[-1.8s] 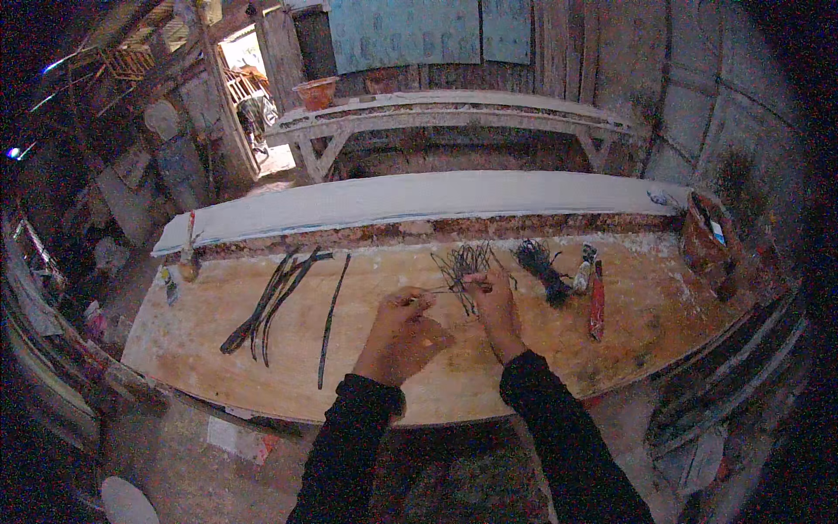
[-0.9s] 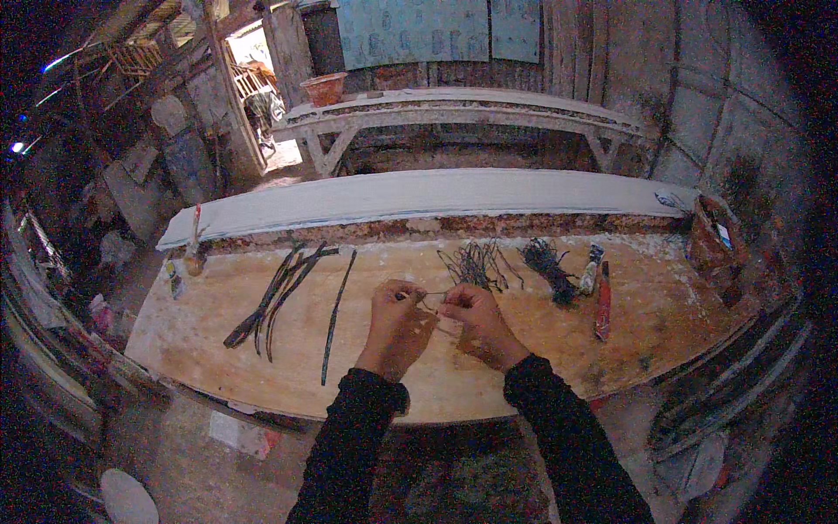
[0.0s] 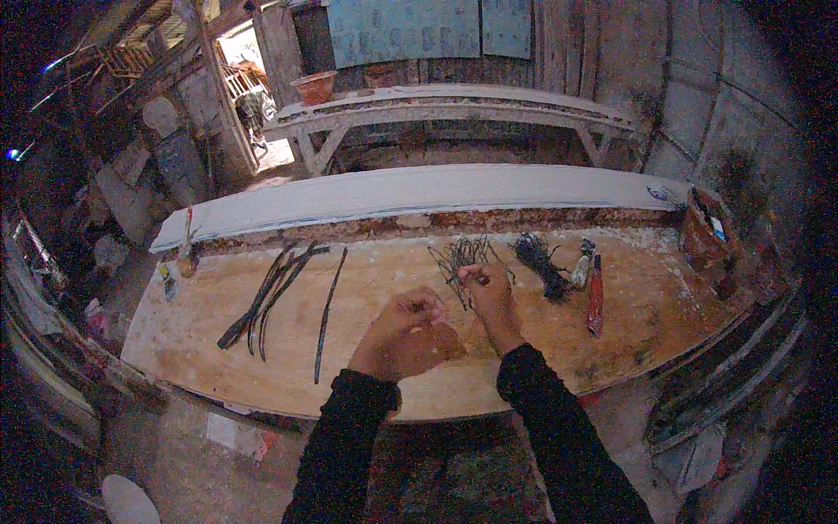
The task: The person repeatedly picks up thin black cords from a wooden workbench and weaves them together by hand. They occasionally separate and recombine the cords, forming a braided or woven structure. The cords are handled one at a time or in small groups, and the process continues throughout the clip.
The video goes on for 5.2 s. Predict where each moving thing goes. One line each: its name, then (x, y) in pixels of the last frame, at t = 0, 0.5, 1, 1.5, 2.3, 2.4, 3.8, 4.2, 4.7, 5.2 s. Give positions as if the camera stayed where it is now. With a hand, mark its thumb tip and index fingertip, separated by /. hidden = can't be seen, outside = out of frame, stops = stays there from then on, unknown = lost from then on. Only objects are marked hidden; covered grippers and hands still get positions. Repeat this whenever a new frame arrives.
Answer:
thin black cord: (452, 293) (405, 300) (452, 287) hidden hidden hidden hidden hidden hidden hidden
flat black strip: (327, 312) (327, 312) (327, 312) (334, 294) (393, 313) (397, 310) (416, 282) (424, 269) stops
left hand: (441, 312)/(437, 314) (386, 278)/(383, 280) (362, 297)/(344, 273) (336, 299)/(332, 295) (426, 314)/(422, 302) (424, 315)/(421, 303) (421, 303)/(415, 300) (425, 291)/(428, 293) (426, 298)/(429, 300) (431, 299)/(431, 302)
right hand: (458, 274)/(462, 274) (424, 325)/(431, 325) (452, 295)/(454, 295) (490, 274)/(494, 271) (451, 295)/(446, 268) (451, 297)/(448, 275) (498, 253)/(495, 244) (442, 287)/(442, 288) (433, 294)/(437, 293) (434, 297)/(437, 293)

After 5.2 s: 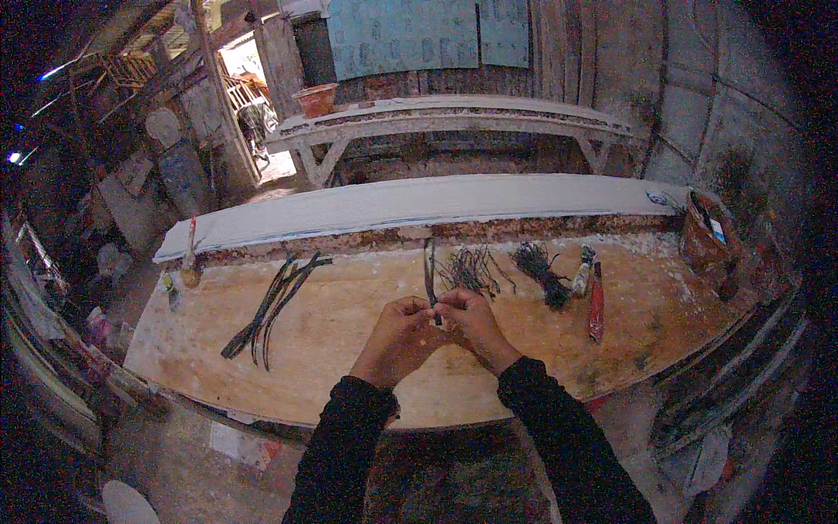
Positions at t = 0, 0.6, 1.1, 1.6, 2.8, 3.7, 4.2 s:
flat black strip: (429, 275) (418, 276) (413, 275) (408, 275) (396, 292) (402, 280) (411, 273)

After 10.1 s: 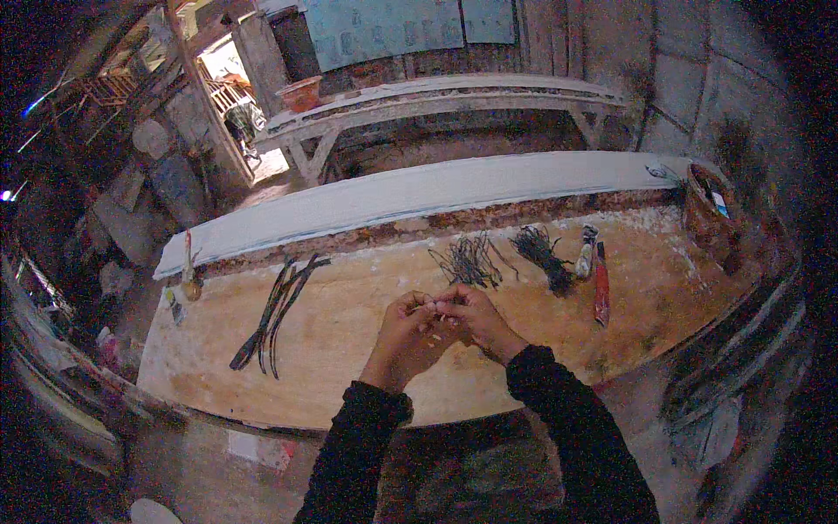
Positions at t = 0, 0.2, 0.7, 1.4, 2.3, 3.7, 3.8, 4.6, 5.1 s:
flat black strip: (433, 318) (431, 320) (438, 326) (437, 315) (429, 314) (429, 290) stops
left hand: (437, 303)/(435, 305) (431, 301)/(433, 307) (424, 314)/(427, 325) (436, 307)/(436, 301) (440, 320)/(427, 303) (411, 295)/(411, 298) (413, 295)/(412, 298) (421, 296)/(416, 288) (413, 290)/(406, 289)
right hand: (436, 310)/(435, 304) (432, 308)/(431, 305) (445, 321)/(454, 307) (435, 307)/(449, 300) (435, 305)/(446, 299) (462, 285)/(453, 279) (465, 284)/(455, 277) (439, 296)/(448, 283) (453, 287)/(455, 282)

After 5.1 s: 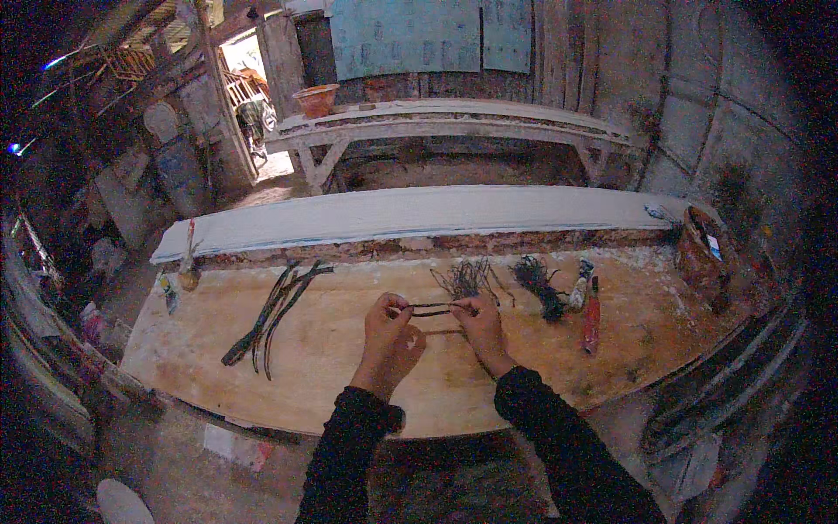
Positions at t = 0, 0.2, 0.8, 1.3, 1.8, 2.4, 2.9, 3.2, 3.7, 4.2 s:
flat black strip: (431, 309) (421, 312) (429, 313) (449, 318) (398, 320) (436, 315) (439, 315) (413, 314) (415, 324) (456, 325)
left hand: (414, 310)/(408, 308) (406, 306)/(402, 306) (417, 314)/(416, 315) (432, 331)/(426, 330) (394, 304)/(389, 307) (427, 325)/(427, 324) (429, 328)/(419, 332) (401, 303)/(393, 308) (410, 304)/(405, 306) (449, 352)/(443, 350)
right hand: (451, 310)/(453, 306) (441, 318)/(444, 319) (439, 324)/(445, 319) (459, 304)/(457, 299) (416, 346)/(414, 343) (448, 314)/(451, 312) (459, 300)/(459, 297) (433, 337)/(431, 328) (420, 347)/(423, 344) (456, 303)/(458, 300)

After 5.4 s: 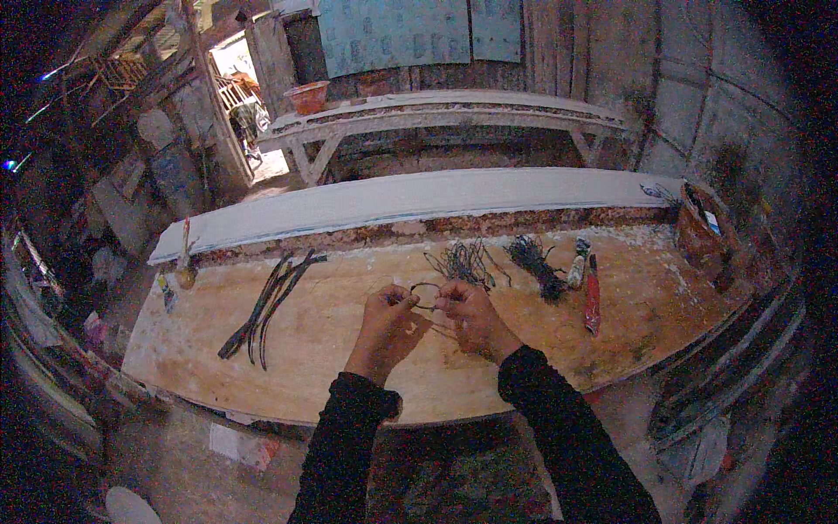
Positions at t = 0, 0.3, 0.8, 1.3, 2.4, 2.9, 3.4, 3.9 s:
flat black strip: (424, 293) (443, 307) (432, 288) (415, 306) (402, 301) (412, 311) (451, 302) (450, 289)
left hand: (417, 297)/(414, 299) (435, 323)/(434, 324) (417, 299)/(412, 299) (409, 291)/(407, 295) (397, 291)/(390, 293) (408, 297)/(404, 296) (448, 325)/(447, 324) (440, 313)/(434, 303)
right hand: (434, 305)/(440, 302) (445, 293)/(449, 286) (454, 285)/(456, 283) (422, 331)/(424, 329) (419, 323)/(422, 319) (415, 328)/(420, 327) (449, 279)/(450, 275) (460, 273)/(466, 274)

